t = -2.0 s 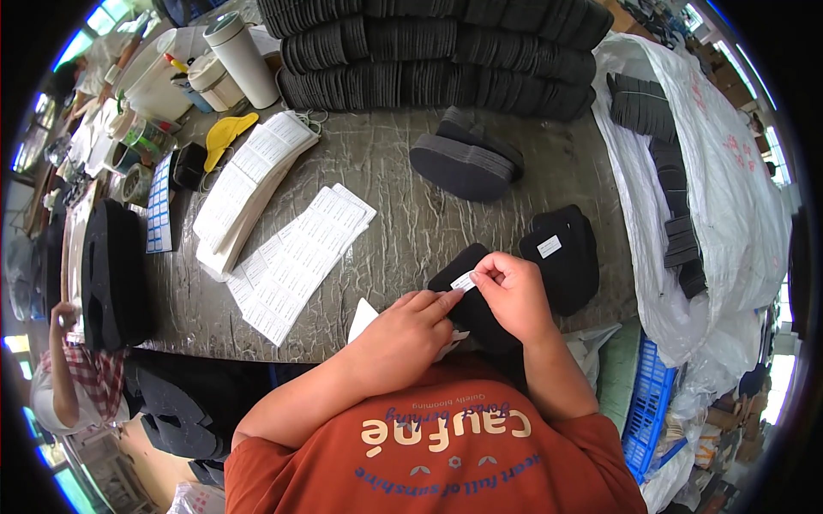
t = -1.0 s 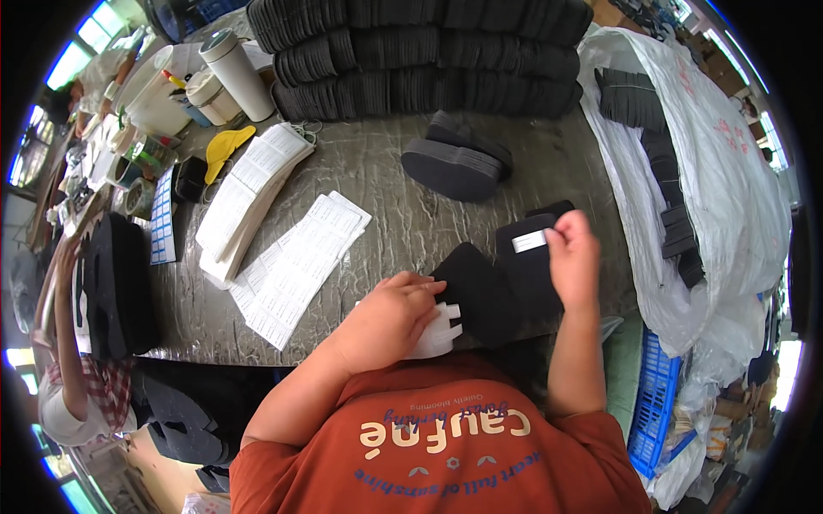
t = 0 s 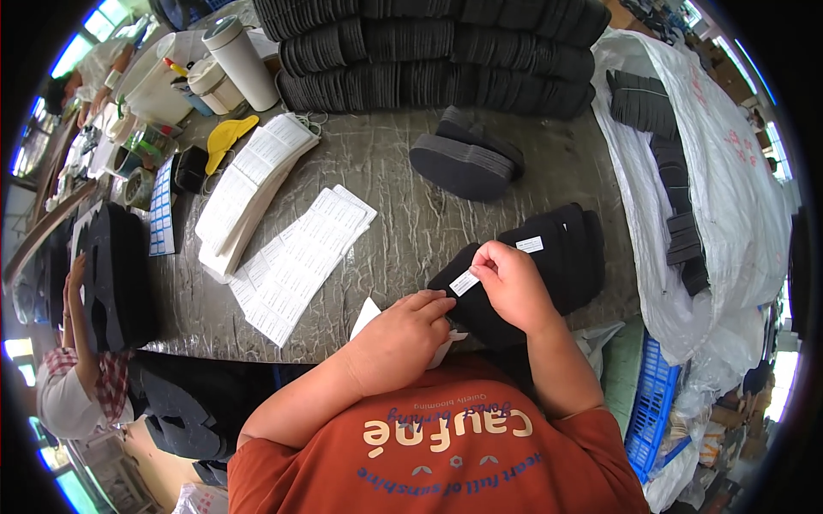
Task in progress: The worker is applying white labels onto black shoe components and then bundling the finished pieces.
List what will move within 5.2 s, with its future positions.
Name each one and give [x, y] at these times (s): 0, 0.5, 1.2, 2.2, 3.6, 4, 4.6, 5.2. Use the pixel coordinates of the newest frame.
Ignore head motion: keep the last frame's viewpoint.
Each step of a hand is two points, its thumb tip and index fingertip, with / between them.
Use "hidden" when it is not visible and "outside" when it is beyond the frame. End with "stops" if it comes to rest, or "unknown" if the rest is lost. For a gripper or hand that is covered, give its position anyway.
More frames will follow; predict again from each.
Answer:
folded white label backing sheet: [368, 317] [375, 313] [443, 337] [444, 348] [419, 320] [409, 303] [395, 311] [425, 348]
black insole: [476, 302] [473, 296] [530, 261] [557, 261] hidden hidden hidden hidden
black insole: hidden hidden [476, 295] [476, 295] [545, 252] [552, 266] stops
small white label: [464, 283] [466, 275] [543, 244] [545, 243] hidden hidden hidden hidden
small white label: hidden hidden [462, 307] [465, 280] [537, 252] stops
left hand: [440, 342]/[433, 331] [448, 334]/[444, 324] [442, 318]/[440, 309] [445, 346]/[431, 335] [413, 301]/[401, 306] [400, 301]/[384, 297] [389, 288]/[368, 302] [427, 353]/[409, 343]
right hand: [470, 269]/[477, 268] [475, 264]/[483, 253] [540, 257]/[545, 246] [471, 270]/[475, 271] [516, 261]/[530, 239] [424, 310]/[428, 287] [451, 284]/[456, 285] [448, 283]/[451, 284]

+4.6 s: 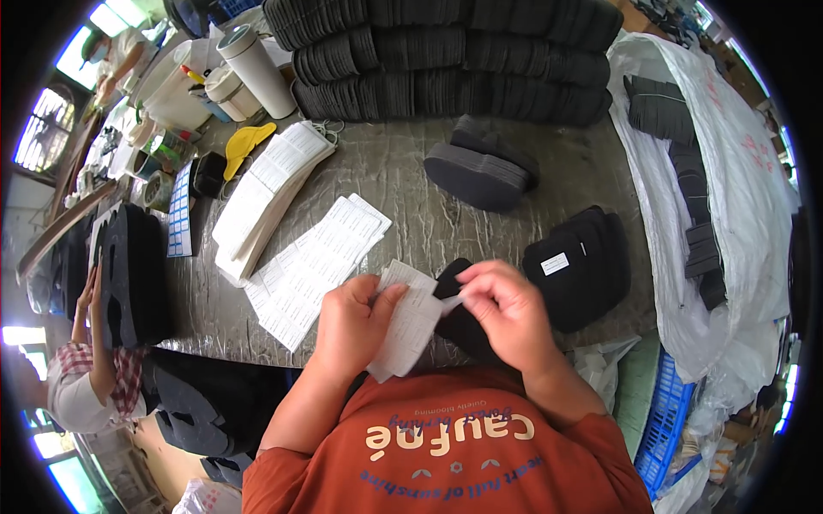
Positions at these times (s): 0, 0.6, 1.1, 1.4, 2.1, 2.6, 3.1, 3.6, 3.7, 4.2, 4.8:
folded white label backing sheet: [406, 320] [436, 359] [443, 353] [450, 348] [439, 341] [432, 367] [436, 363] [362, 344] [365, 338] [432, 359] [431, 348]
black insole: [460, 312] [460, 312] [460, 312] [460, 305] [552, 271] [552, 271] [552, 271] [552, 271] [552, 271] [552, 271] hidden
black insole: hidden hidden hidden hidden [457, 311] [457, 311] [457, 311] [457, 311] [454, 311] [479, 308] [559, 276]
small white label: [451, 302] [454, 301] [454, 294] [457, 289] [553, 252] [553, 252] [553, 252] [553, 252] [553, 252] [553, 252] hidden
small white label: hidden hidden hidden hidden hidden [455, 301] [454, 301] [453, 296] [451, 293] [470, 286] [554, 252]
left hand: [401, 298]/[380, 311] [437, 364]/[420, 353] [442, 356]/[429, 346] [445, 346]/[433, 338] [431, 323]/[430, 319] [433, 362]/[418, 353] [437, 360]/[422, 352] [443, 358]/[432, 346] [445, 354]/[434, 343] [421, 347]/[421, 343] [424, 324]/[424, 316]
right hand: [463, 294]/[468, 296] [461, 293]/[464, 294] [461, 292]/[470, 266] [468, 282]/[479, 262] [519, 295]/[523, 283] [463, 289]/[467, 289] [461, 289]/[465, 291] [459, 291]/[470, 260] [461, 286]/[472, 260] [494, 264]/[508, 266] [466, 315]/[475, 313]

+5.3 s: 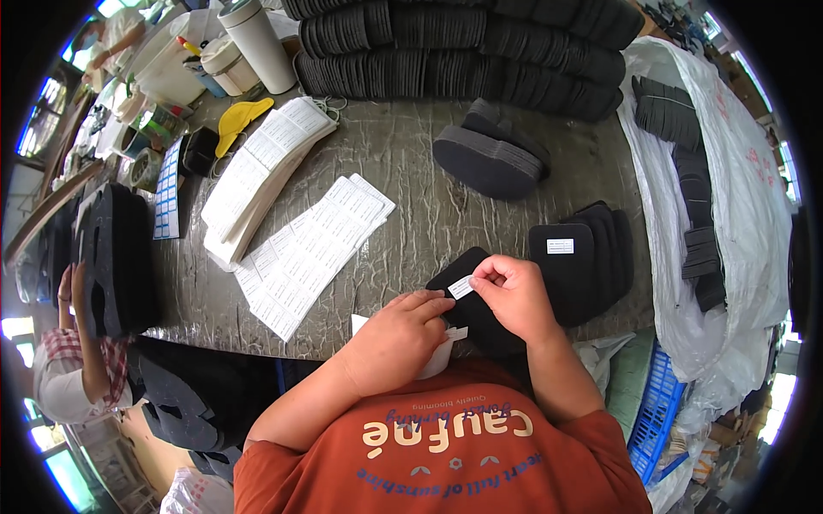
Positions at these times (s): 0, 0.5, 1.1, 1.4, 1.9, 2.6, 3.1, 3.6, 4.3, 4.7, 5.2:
folded white label backing sheet: [437, 353] [445, 350] [436, 351] [435, 344] [415, 348] [434, 356] [441, 349] [453, 336] [438, 328] [422, 312] [410, 319]
black insole: [472, 303] [472, 303] [488, 300] [548, 273] [563, 273] [563, 273] [563, 273] [563, 273] hidden hidden hidden
black insole: hidden hidden hidden [465, 300] [465, 300] [465, 300] [465, 300] [472, 299] [557, 268] stops
small white label: [460, 287] [462, 280] [478, 273] [548, 252] [550, 251] [550, 251] [550, 251] [550, 251] hidden hidden hidden
small white label: hidden hidden hidden [457, 315] [449, 314] [458, 284] [458, 281] [466, 275] [553, 242] stops
left hand: [440, 342]/[428, 334] [447, 340]/[439, 331] [429, 339]/[426, 332] [434, 325]/[432, 320] [426, 303]/[411, 314] [440, 344]/[422, 337] [444, 341]/[433, 330] [453, 324]/[442, 318] [435, 293]/[424, 303] [414, 310]/[396, 304] [410, 301]/[392, 304]
right hand: [471, 278]/[474, 282] [472, 276]/[477, 267] [504, 256]/[515, 258] [562, 242]/[568, 231] [463, 304]/[472, 303] [466, 273]/[470, 270] [468, 272]/[474, 263] [476, 263]/[489, 254] [453, 335]/[460, 306] [437, 323]/[444, 298] [449, 315]/[456, 311]

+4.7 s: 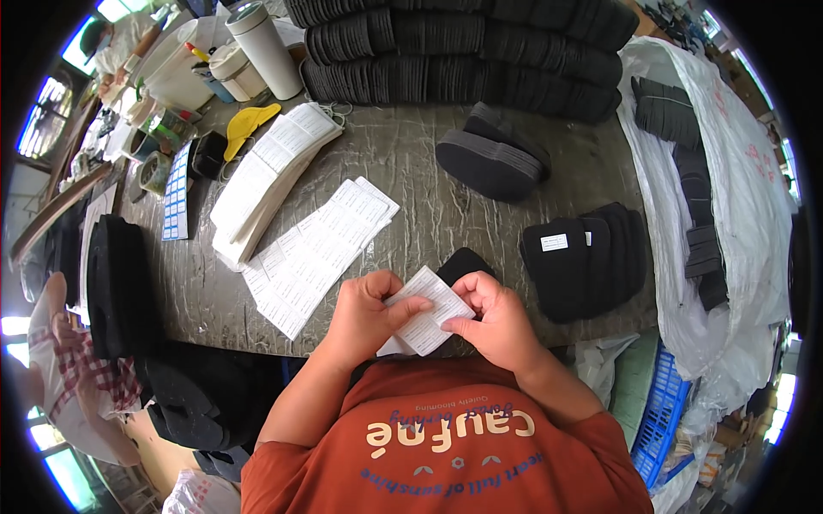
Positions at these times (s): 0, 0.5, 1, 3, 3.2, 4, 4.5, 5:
folded white label backing sheet: [426, 311] [414, 319] [434, 354] [424, 361] [423, 362] [357, 324] [428, 347] [418, 340]
black insole: hidden hidden hidden [466, 307] [466, 307] [469, 303] [531, 276] [555, 271]
small white label: hidden [449, 307] [456, 286] [553, 241] [553, 241] [553, 241] hidden hidden
small white label: hidden hidden hidden [453, 289] [452, 290] [453, 282] [530, 255] [546, 248]
left hand: [418, 309]/[400, 304] [414, 300]/[396, 304] [437, 345]/[422, 337] [434, 343]/[423, 334] [434, 343]/[423, 335] [441, 333]/[433, 329] [426, 327]/[425, 320] [416, 311]/[412, 306]
right hand: [440, 322]/[447, 297] [452, 314]/[459, 311] [463, 277]/[467, 278] [462, 280]/[467, 282] [460, 281]/[465, 283] [470, 263]/[479, 255] [549, 241]/[556, 243] [460, 296]/[464, 293]

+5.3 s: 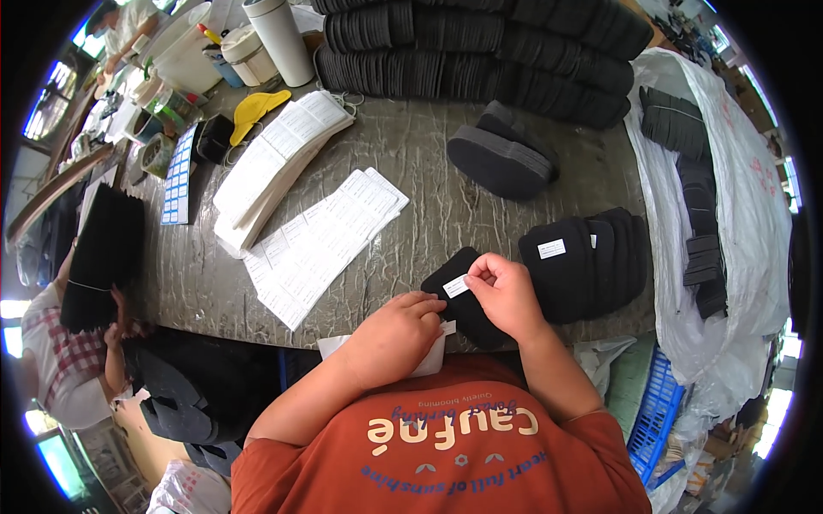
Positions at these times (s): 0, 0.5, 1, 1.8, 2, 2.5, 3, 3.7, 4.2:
folded white label backing sheet: [428, 356] [353, 335] [366, 329] [434, 331] [429, 338] [446, 349] [449, 347] [455, 332] [378, 231]
black insole: [467, 301] [467, 301] [470, 295] [552, 276] [552, 276] [552, 276] [552, 276] [552, 276] hidden
black insole: hidden hidden hidden [471, 293] [471, 293] [471, 293] [471, 293] [477, 287] [567, 273]
small white label: [457, 285] [454, 283] [461, 275] [527, 261] [543, 258] [543, 258] [543, 258] [543, 258] hidden
small white label: hidden hidden hidden [458, 303] [455, 297] [456, 286] [454, 284] [467, 283] hidden
left hand: [433, 335]/[426, 328] [435, 336]/[433, 328] [445, 326]/[444, 318] [435, 307]/[433, 301] [434, 302]/[418, 308] [433, 338]/[422, 332] [429, 337]/[429, 329] [438, 312]/[437, 307] [366, 220]/[348, 177]
right hand: [466, 278]/[470, 279] [465, 276]/[470, 273] [473, 266]/[485, 259] [515, 272]/[521, 261] [456, 295]/[461, 297] [464, 277]/[468, 279] [462, 276]/[467, 278] [490, 269]/[499, 264] [515, 196]/[536, 173]

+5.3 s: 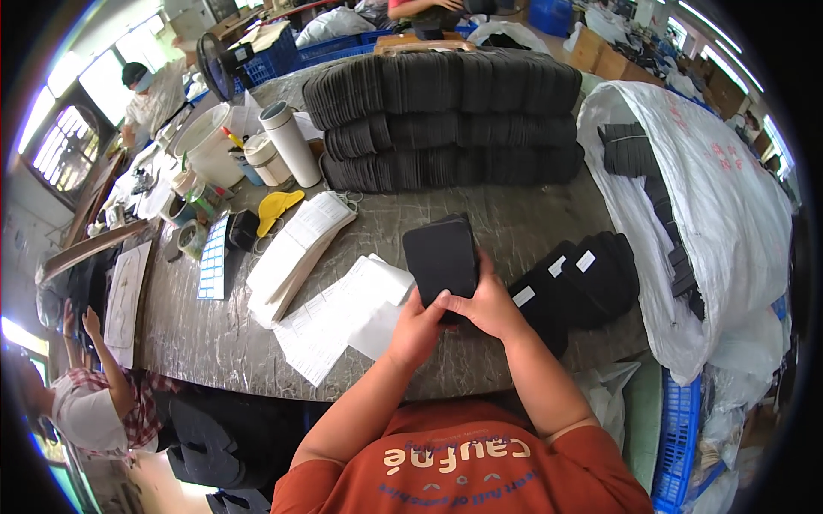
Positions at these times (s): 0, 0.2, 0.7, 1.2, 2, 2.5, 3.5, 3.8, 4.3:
folded white label backing sheet: [382, 308] [382, 308] [389, 302] [392, 305] [411, 358] [372, 372] stops
stack of dark insoles: [442, 261] [448, 288] [463, 292] [452, 325] stops
left hand: [435, 290]/[439, 278] [395, 278]/[397, 257] [374, 282]/[362, 262] [371, 300]/[361, 268] [397, 334]/[388, 337] [443, 381]/[431, 373] [449, 380]/[440, 369] [455, 369]/[446, 361] [447, 377]/[439, 369]
right hand: [442, 296]/[471, 247] [461, 321]/[482, 260] [474, 317]/[487, 275] [431, 330]/[435, 291] [434, 351]/[440, 333] [474, 317]/[478, 318] [469, 321]/[481, 297] [472, 313]/[484, 300] [472, 326]/[478, 317]

